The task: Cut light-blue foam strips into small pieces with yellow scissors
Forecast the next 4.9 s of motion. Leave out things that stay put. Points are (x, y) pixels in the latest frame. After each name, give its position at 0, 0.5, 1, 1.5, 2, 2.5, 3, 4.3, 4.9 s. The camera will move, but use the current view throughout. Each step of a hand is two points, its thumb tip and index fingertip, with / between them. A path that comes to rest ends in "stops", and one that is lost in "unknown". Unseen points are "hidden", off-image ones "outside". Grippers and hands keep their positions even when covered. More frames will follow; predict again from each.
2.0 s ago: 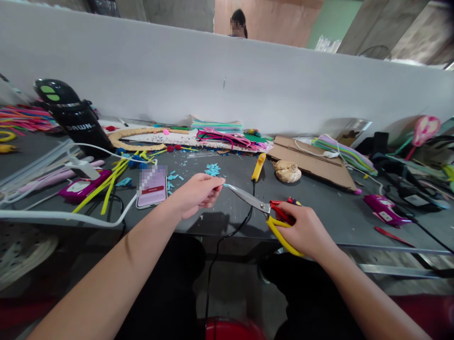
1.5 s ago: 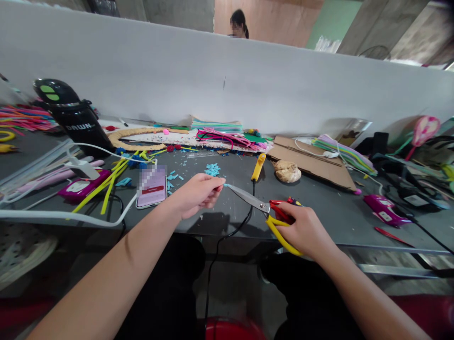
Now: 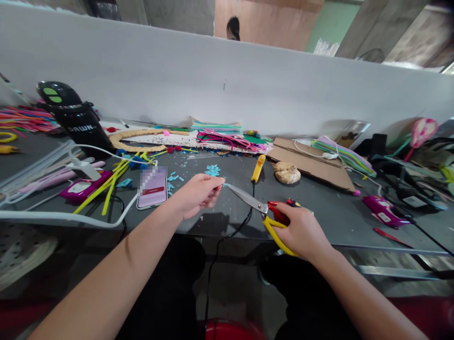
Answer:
yellow and red scissors: (263, 209) (264, 208) (264, 208) (269, 203) (269, 202) (261, 197) (267, 201) stops
small light-blue strip: (225, 184) (224, 184) (224, 183) (208, 173) hidden hidden hidden hidden hidden
small light-blue strip: hidden hidden hidden hidden (202, 171) (216, 179) (222, 180) (232, 176) (231, 175)
left hand: (226, 182)/(215, 191) (225, 180)/(215, 189) (226, 181)/(217, 190) (209, 170)/(206, 180) (202, 167)/(205, 168) (210, 184)/(214, 175) (230, 185)/(224, 184) (231, 170)/(224, 182) (229, 170)/(224, 180)
right hand: (271, 222)/(277, 222) (272, 221)/(275, 220) (273, 222)/(273, 220) (275, 218)/(277, 217) (273, 215)/(280, 219) (267, 211)/(280, 216) (273, 213)/(283, 218) (274, 216)/(277, 213) (274, 216)/(279, 218)

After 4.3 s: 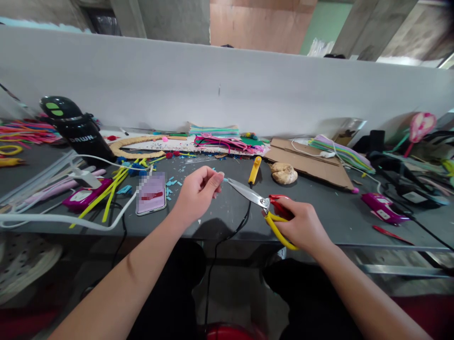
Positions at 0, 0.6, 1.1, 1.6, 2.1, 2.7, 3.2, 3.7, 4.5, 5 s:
right hand: (270, 218)/(273, 214) (270, 217)/(275, 219) (266, 220)/(282, 222) (271, 221)/(278, 222) (273, 221)/(280, 223) (271, 221)/(282, 222) (274, 222)/(280, 223) stops

